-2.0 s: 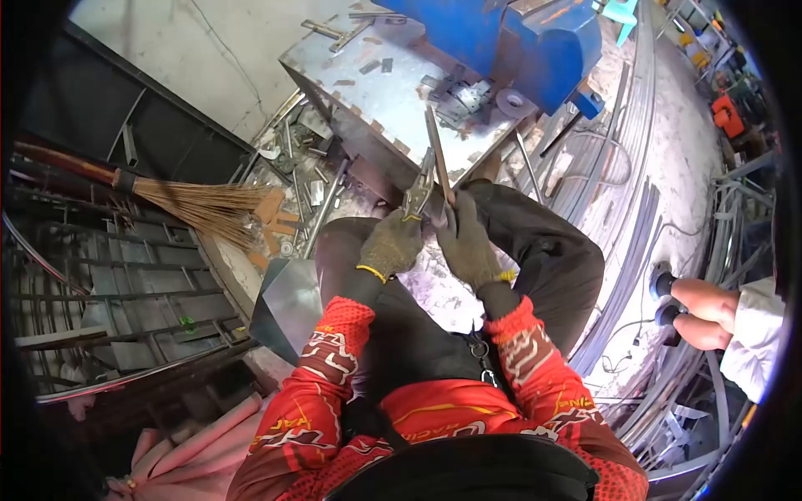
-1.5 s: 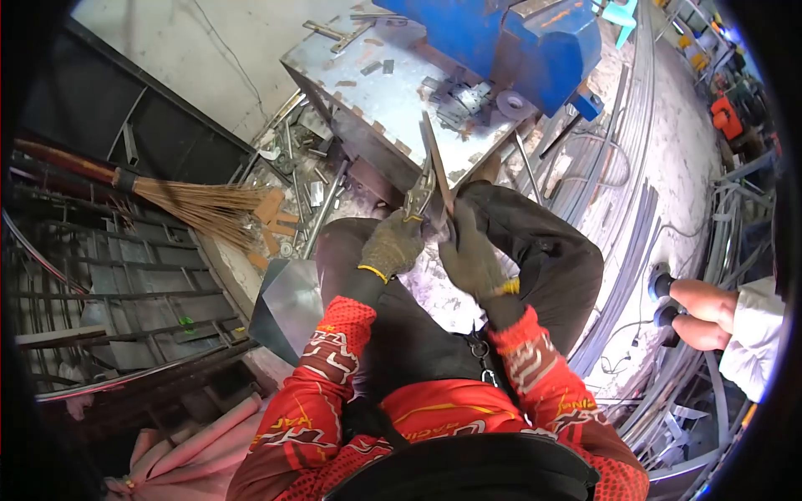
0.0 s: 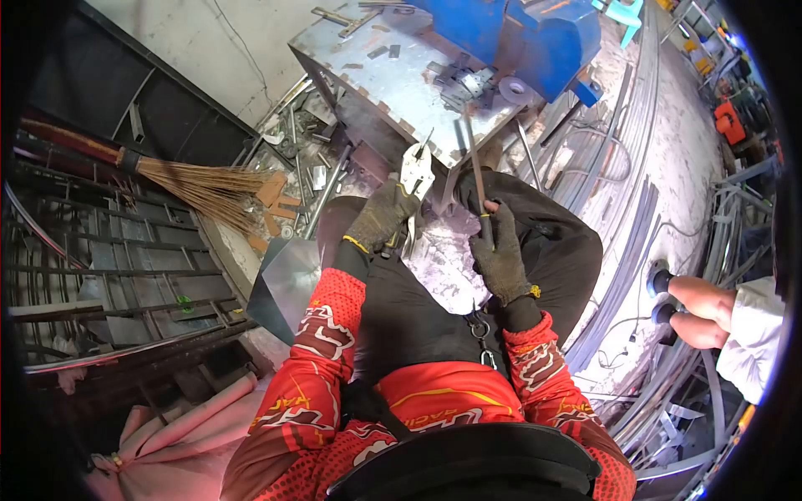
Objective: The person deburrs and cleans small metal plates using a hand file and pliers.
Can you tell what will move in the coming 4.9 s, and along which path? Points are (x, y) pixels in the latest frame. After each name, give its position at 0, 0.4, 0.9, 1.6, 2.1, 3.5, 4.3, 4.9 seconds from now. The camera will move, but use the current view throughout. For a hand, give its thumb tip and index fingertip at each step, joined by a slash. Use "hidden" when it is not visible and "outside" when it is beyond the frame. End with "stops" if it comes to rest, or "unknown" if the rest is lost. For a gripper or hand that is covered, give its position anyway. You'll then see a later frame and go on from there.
hand file with black and yellow handle: (479, 179) (460, 186) (445, 186) (440, 190) (435, 175) (435, 172) (422, 137) (438, 167)
small rectangular metal plate: (429, 137) (421, 134) (416, 140) (419, 149) stops
left hand: (418, 198)/(413, 196) (422, 197)/(414, 186) (411, 212)/(397, 188) (413, 216)/(403, 195) stops
right hand: (474, 243)/(487, 206) (461, 251)/(470, 213) (452, 254)/(461, 213) (445, 257)/(454, 221) (438, 235)/(444, 206) (440, 233)/(448, 199) (431, 186)/(436, 157) (445, 225)/(449, 188)

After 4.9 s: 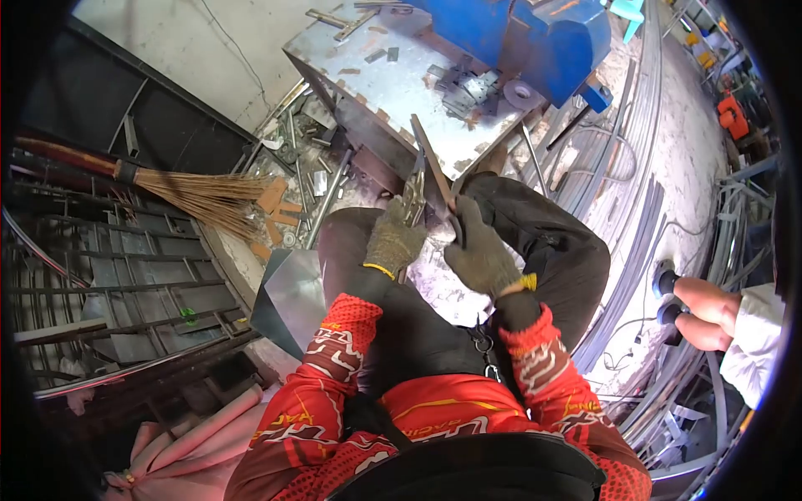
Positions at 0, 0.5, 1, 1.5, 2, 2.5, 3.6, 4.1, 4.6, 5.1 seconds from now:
hand file with black and yellow handle: (441, 180) (433, 175) (450, 180) (451, 140) (436, 149) (440, 160) (453, 188) (452, 185) (473, 201) (472, 172)
small rectangular metal plate: (420, 160) (418, 163) (428, 159) (432, 161) (429, 170) (427, 167) (429, 167) (428, 163) (425, 155) (434, 151)
left hand: (415, 227)/(406, 203) (415, 228)/(405, 203) (417, 227)/(402, 198) (420, 228)/(410, 199) (419, 232)/(409, 204) (420, 228)/(408, 198) (422, 229)/(414, 205) (420, 234)/(412, 202) (420, 229)/(417, 215) (409, 204)/(401, 172)
right hand: (450, 241)/(454, 202) (441, 243)/(448, 196) (455, 252)/(463, 214) (449, 200)/(463, 162) (441, 205)/(451, 173) (445, 218)/(455, 181) (459, 255)/(468, 218) (457, 250)/(467, 208) (467, 276)/(480, 232) (480, 245)/(489, 196)

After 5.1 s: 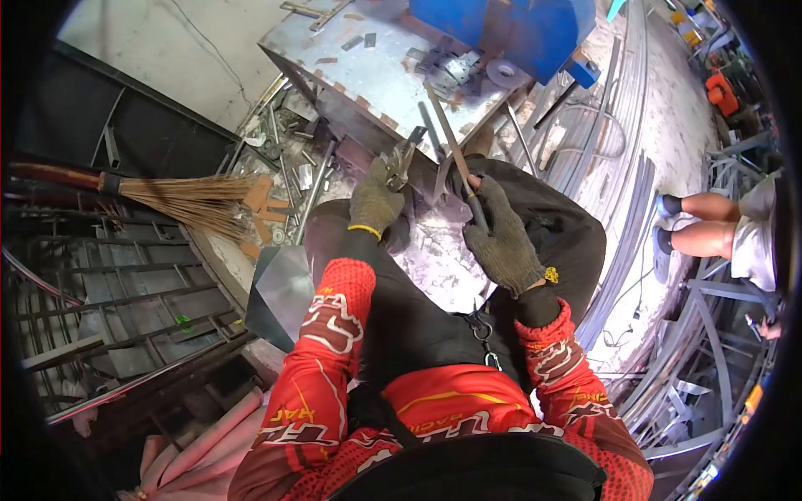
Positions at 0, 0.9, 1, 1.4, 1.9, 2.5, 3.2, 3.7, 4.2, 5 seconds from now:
hand file with black and yellow handle: (457, 154) (416, 151) (428, 144) (419, 140) (434, 146) (430, 147) (433, 128) (436, 116) (444, 111) (444, 111)
silver locking pliers: (396, 174) (392, 177) (391, 176) (391, 177) (396, 180) (395, 180) (392, 189) (403, 189) (440, 185) (424, 167)
small rectangular metal plate: (417, 135) (414, 144) (412, 143) (411, 146) (418, 149) (416, 148) (389, 132) (400, 130) (452, 129) (444, 101)
left hand: (396, 191)/(386, 159) (390, 184)/(382, 161) (393, 185)/(382, 160) (392, 188)/(382, 161) (397, 190)/(384, 163) (397, 189)/(385, 162) (413, 202)/(409, 188) (416, 195)/(415, 180) (433, 208)/(428, 185) (420, 226)/(401, 189)
right hand: (470, 229)/(477, 177) (434, 229)/(437, 176) (442, 211)/(449, 159) (433, 207)/(438, 163) (445, 209)/(449, 166) (441, 213)/(447, 170) (451, 164)/(454, 129) (470, 164)/(480, 137) (424, 225)/(435, 185) (413, 208)/(413, 202)

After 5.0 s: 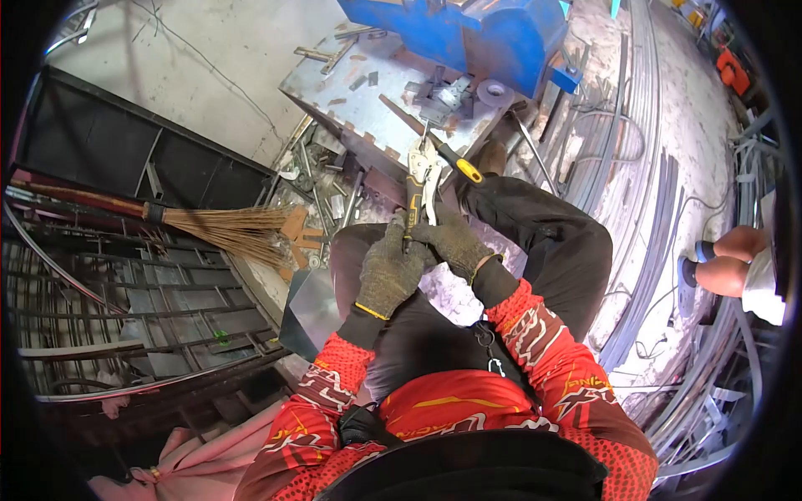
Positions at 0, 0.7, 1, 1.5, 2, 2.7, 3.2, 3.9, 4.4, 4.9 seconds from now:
silver locking pliers: (420, 192) (418, 196) (417, 194) (414, 192) (406, 202) (423, 202) (451, 213) (437, 229) stops
small rectangular metal plate: (426, 130) (411, 138) (411, 136) (410, 133) (413, 139) (413, 139) hidden hidden hidden (420, 182)
left hand: (419, 245)/(401, 213) (416, 212)/(421, 213) (423, 211)/(421, 215) (424, 206)/(419, 209) (392, 222)/(396, 226) (398, 218)/(415, 213) (414, 130)/(400, 115) (407, 162)/(402, 149) (406, 187)/(415, 167) (409, 197)/(422, 173)
right hand: (412, 229)/(414, 223) (416, 241)/(423, 214) (424, 243)/(435, 217) (433, 236)/(440, 212) (447, 246)/(435, 219) (441, 254)/(413, 212) (438, 242)/(427, 213) (430, 250)/(430, 250) (429, 257)/(440, 257) (425, 251)/(438, 256)

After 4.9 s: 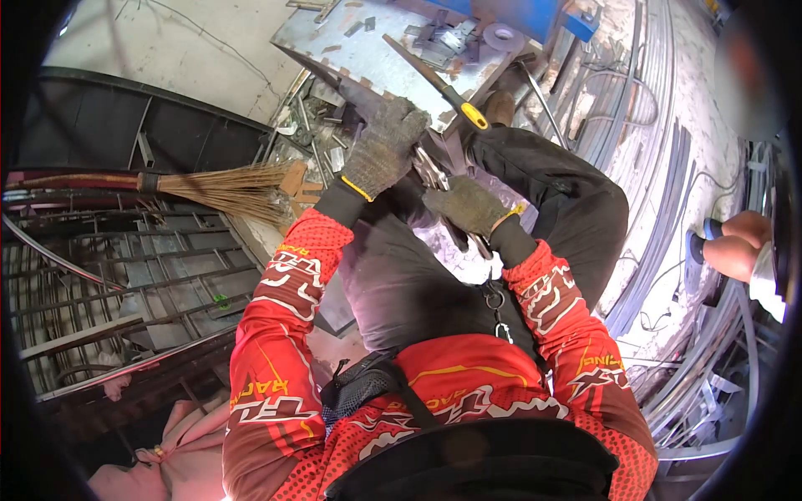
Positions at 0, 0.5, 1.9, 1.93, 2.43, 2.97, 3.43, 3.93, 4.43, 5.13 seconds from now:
hand file with black and yellow handle: (439, 83) (439, 83) (439, 83) (439, 83) (439, 83) (436, 83) (452, 87) (461, 150) (439, 147) (426, 159)
silver locking pliers: (435, 182) (436, 169) (437, 167) (438, 164) (456, 163) (408, 154) (405, 163) (401, 153) (408, 162) (399, 156)
small rectangular metal plate: (421, 125) (405, 124) (409, 122) (412, 121) (444, 102) (398, 93) (412, 111) (402, 106) (405, 117) (391, 115)
left hand: (410, 143)/(423, 116) (397, 129)/(400, 131) (416, 135)/(407, 138) (419, 142)/(407, 135) (483, 244)/(455, 183) (417, 181)/(414, 157) (414, 180)/(398, 162) (409, 167)/(397, 153) (414, 175)/(402, 159) (412, 176)/(398, 160)
right hand: (428, 201)/(441, 207) (426, 192)/(447, 197) (427, 193)/(444, 185) (428, 191)/(445, 183) (434, 180)/(448, 174) (444, 130)/(458, 100) (463, 123)/(473, 93) (474, 213)/(486, 178) (454, 212)/(463, 174) (436, 217)/(436, 174)

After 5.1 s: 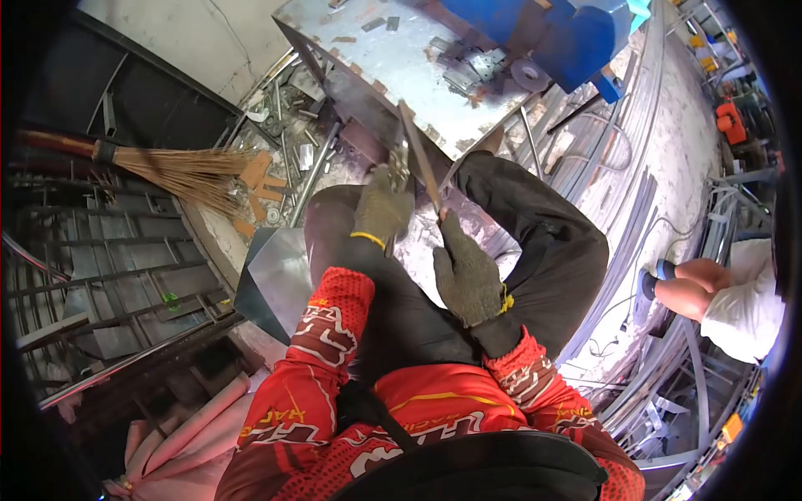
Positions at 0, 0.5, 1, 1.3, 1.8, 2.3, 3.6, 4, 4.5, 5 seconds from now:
hand file with black and yellow handle: (430, 183) (457, 183) (458, 177) (446, 154) (452, 182) (446, 174) (445, 147) (437, 164) (441, 142) (440, 130)
silver locking pliers: (396, 173) (417, 188) stops
small rectangular metal plate: (401, 129) (431, 145) (434, 148) (427, 145) (429, 148) (424, 144) (424, 140) (418, 143) (427, 147) (428, 147)
left hand: (408, 196)/(393, 175) (422, 207)/(412, 188) (423, 207)/(415, 188) (418, 204)/(410, 183) (421, 210)/(410, 188) (414, 209)/(413, 195) (422, 202)/(416, 185) stops
right hand: (441, 249)/(451, 206) (469, 246)/(484, 207) (455, 244)/(473, 203) (445, 214)/(460, 172) (451, 248)/(465, 210) (446, 235)/(461, 196) (454, 204)/(462, 169) (447, 234)/(457, 191) (448, 210)/(458, 166) (452, 191)/(459, 154)

